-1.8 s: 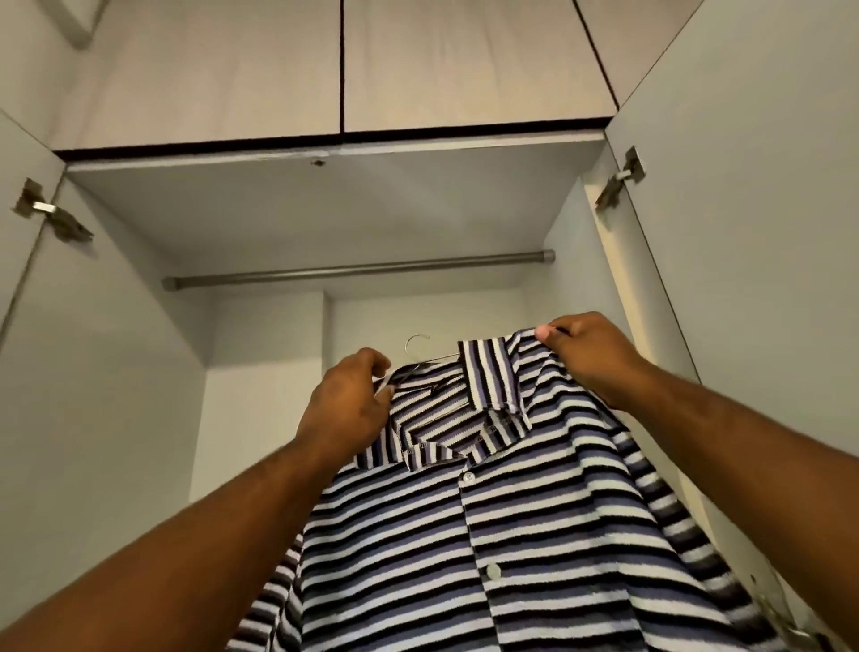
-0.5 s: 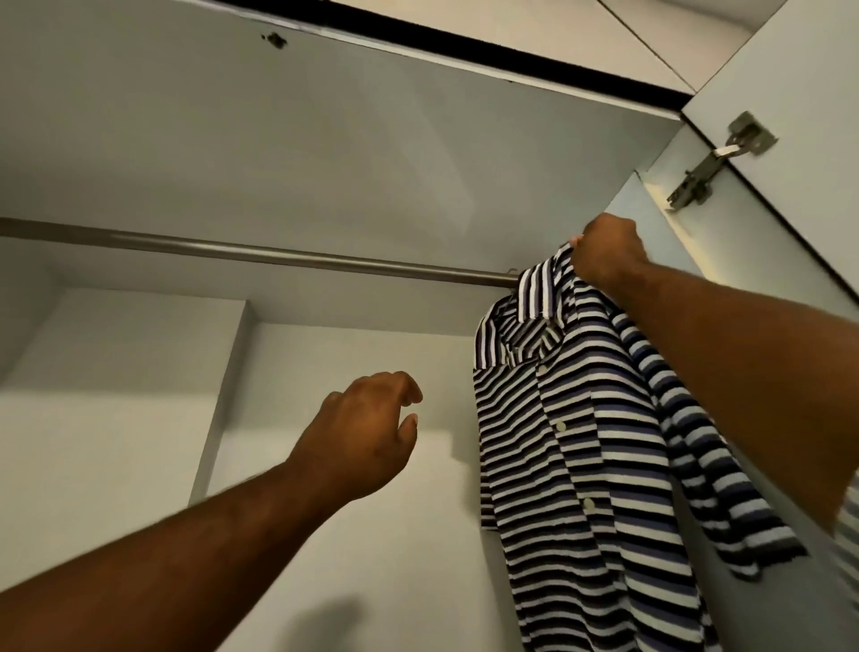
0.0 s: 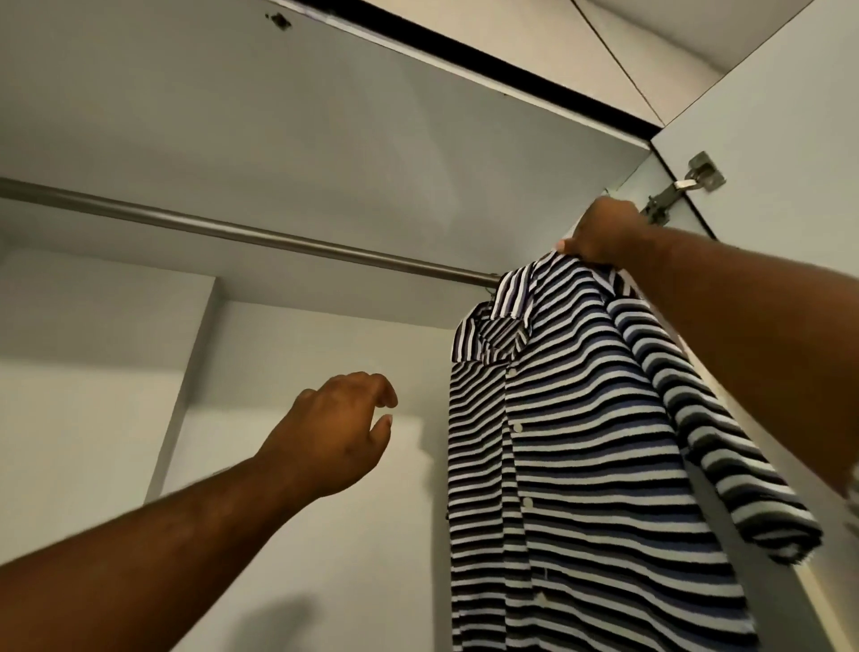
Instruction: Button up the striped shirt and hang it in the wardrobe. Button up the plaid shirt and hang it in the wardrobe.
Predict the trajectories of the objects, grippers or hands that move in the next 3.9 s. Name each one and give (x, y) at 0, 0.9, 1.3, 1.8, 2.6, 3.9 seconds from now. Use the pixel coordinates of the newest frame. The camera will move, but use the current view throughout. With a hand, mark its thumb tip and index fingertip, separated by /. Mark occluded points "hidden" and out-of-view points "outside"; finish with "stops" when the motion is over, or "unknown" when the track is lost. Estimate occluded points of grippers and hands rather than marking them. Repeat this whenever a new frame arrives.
striped shirt on a hanger: (570, 464) (589, 527) (589, 527) hidden hidden hidden
left hand: (389, 407)/(395, 388) outside/(592, 557) unknown
right hand: (555, 243)/(592, 240) (807, 545)/(759, 499) unknown

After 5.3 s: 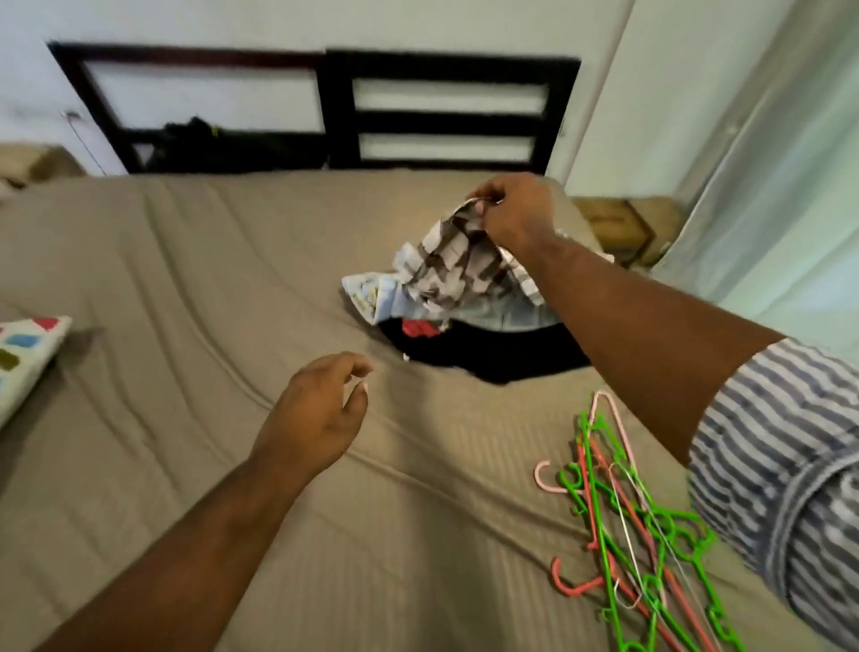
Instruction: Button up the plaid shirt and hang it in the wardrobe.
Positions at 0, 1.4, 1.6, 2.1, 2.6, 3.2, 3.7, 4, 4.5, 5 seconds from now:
brown and white plaid shirt: (463, 262) (225, 431) (231, 445) (313, 511) (461, 477) (222, 372) (31, 396) (116, 467) (167, 389) (188, 469)
left hand: (360, 387)/(369, 370) outside unknown
right hand: (477, 206)/(469, 198) outside outside unknown

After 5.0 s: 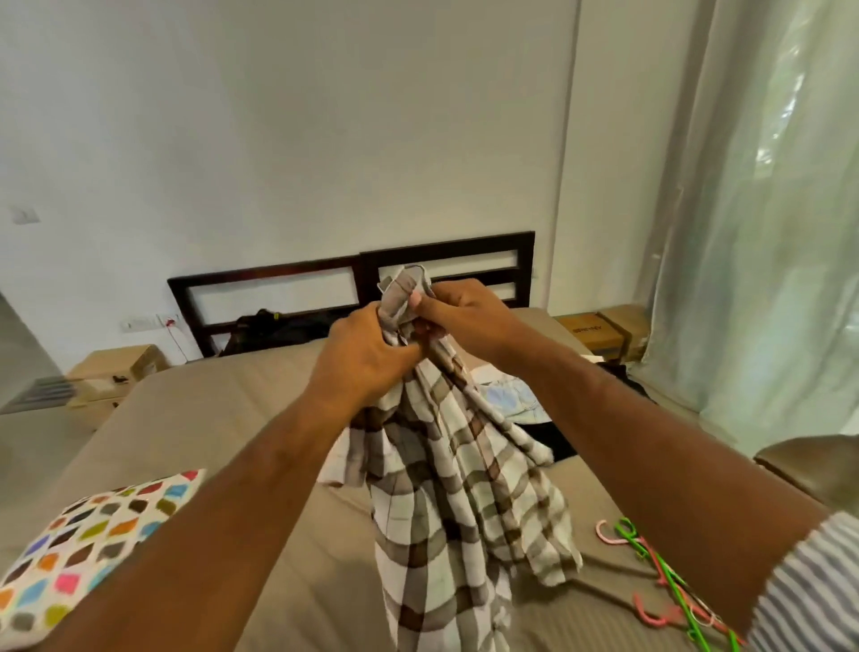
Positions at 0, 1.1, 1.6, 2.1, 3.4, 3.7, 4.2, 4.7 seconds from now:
brown and white plaid shirt: (443, 470) (342, 560) (432, 566) (431, 569) (442, 591) (443, 590) (441, 586) (436, 585)
right hand: (414, 292)/(411, 322) (474, 398)/(460, 410) (499, 548)/(509, 533) (545, 596)/(571, 583) (529, 649)/(526, 639) outside outside outside

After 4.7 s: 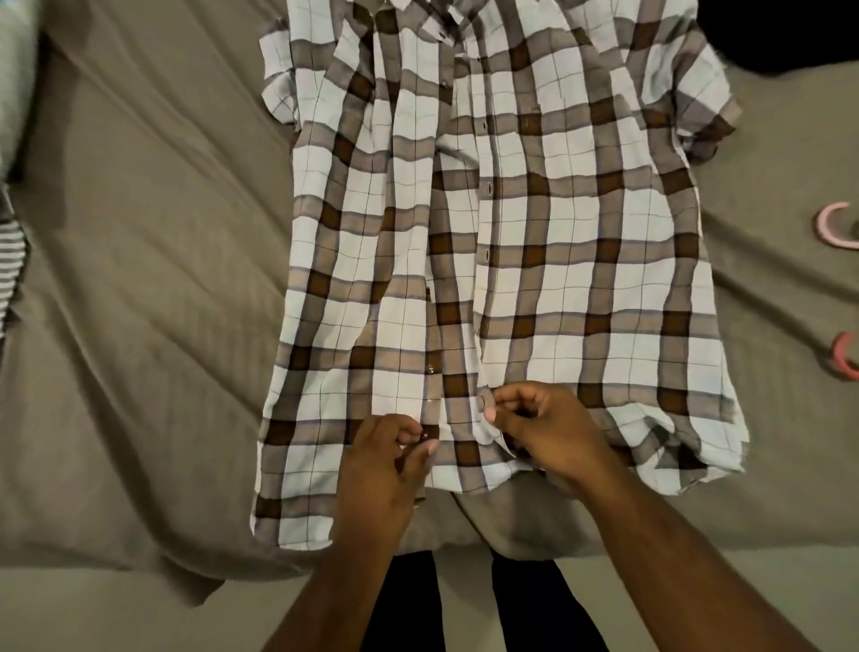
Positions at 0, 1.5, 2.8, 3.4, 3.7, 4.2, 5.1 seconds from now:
brown and white plaid shirt: (490, 249) (499, 263) (495, 261) (496, 258) (495, 257) (492, 260) (489, 269)
left hand: (429, 435)/(420, 432) (458, 385)/(464, 386) (476, 388)/(481, 398) (470, 381)/(471, 389) (464, 380)/(461, 386) (463, 385)/(459, 389) (452, 358)/(453, 357)
right hand: (487, 407)/(483, 401) (502, 383)/(501, 380) (486, 404)/(486, 405) (488, 399)/(485, 393) (481, 402)/(484, 396) (480, 397)/(479, 392) (473, 340)/(484, 354)

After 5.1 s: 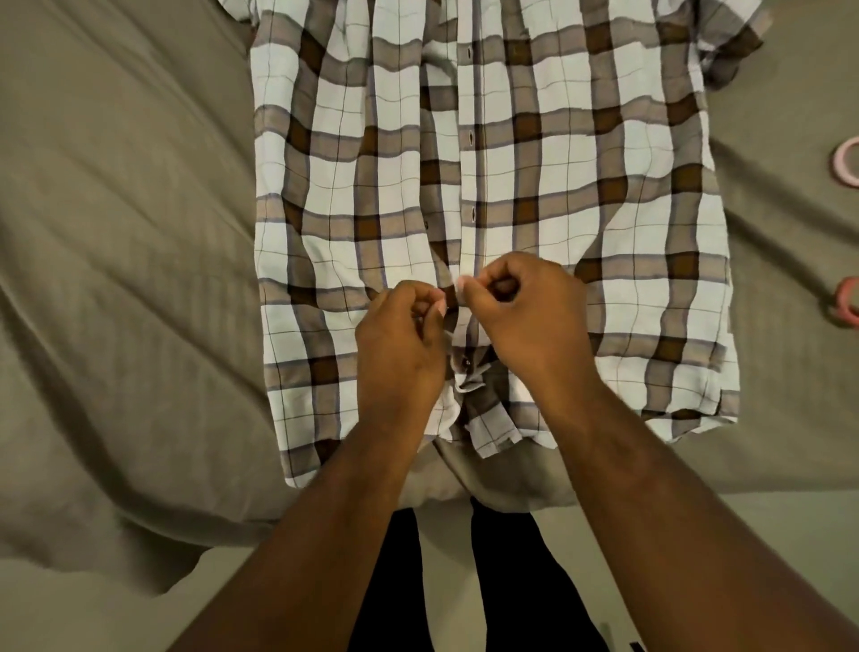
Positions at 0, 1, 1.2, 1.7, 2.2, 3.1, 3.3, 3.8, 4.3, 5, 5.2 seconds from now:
left hand: (439, 299)/(441, 298) (454, 279)/(451, 277) (458, 283)/(454, 279) (459, 289)/(459, 284) (450, 291)/(451, 288) (457, 286)/(450, 289) (454, 288)/(449, 289) (450, 298)/(447, 296) (449, 301)/(438, 299) (444, 300)/(430, 304) (445, 294)/(428, 291)
right hand: (464, 277)/(475, 293) (493, 271)/(493, 256) (484, 288)/(487, 274) (485, 296)/(481, 277) (473, 292)/(474, 284) (466, 291)/(465, 287) (473, 289)/(467, 296) (464, 306)/(459, 284) (463, 312)/(459, 290) (469, 297)/(458, 290) (464, 305)/(456, 282)

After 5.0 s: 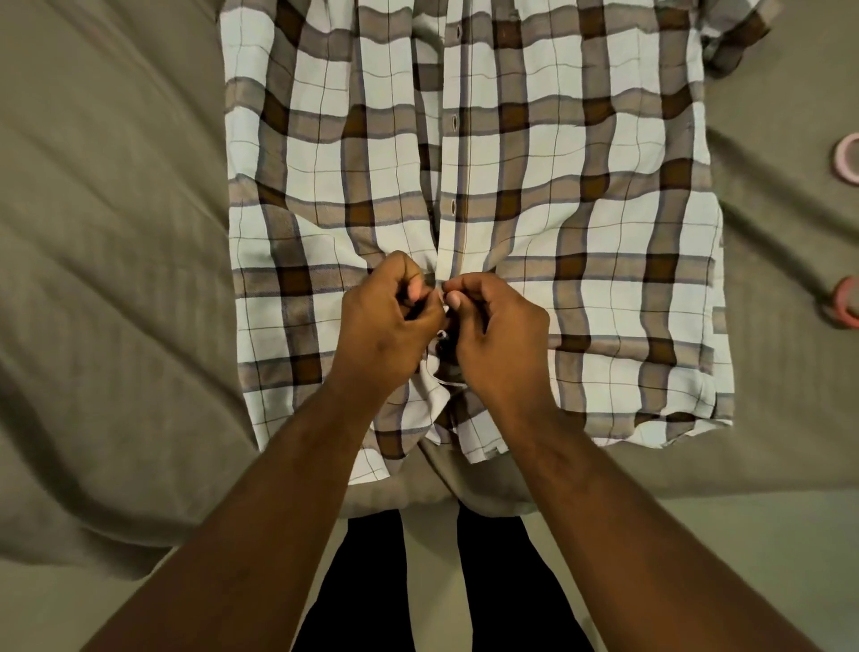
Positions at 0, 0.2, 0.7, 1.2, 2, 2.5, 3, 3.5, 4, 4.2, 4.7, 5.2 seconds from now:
left hand: (432, 295)/(417, 299) (432, 288)/(414, 285) (439, 284)/(419, 267) (438, 299)/(421, 282) (445, 284)/(423, 266) (440, 291)/(419, 260) (450, 311)/(432, 290) (425, 279)/(415, 290) (426, 228)/(415, 225) (432, 224)/(426, 195) (438, 225)/(434, 214) (444, 207)/(441, 198)
right hand: (458, 292)/(447, 285) (453, 300)/(444, 276) (444, 295)/(445, 283) (449, 303)/(449, 276) (461, 294)/(455, 284) (465, 289)/(456, 281) (467, 276)/(471, 306) (468, 284)/(468, 269) (456, 215)/(470, 214) (476, 204)/(473, 203) (462, 217)/(469, 220) (463, 221)/(459, 215)

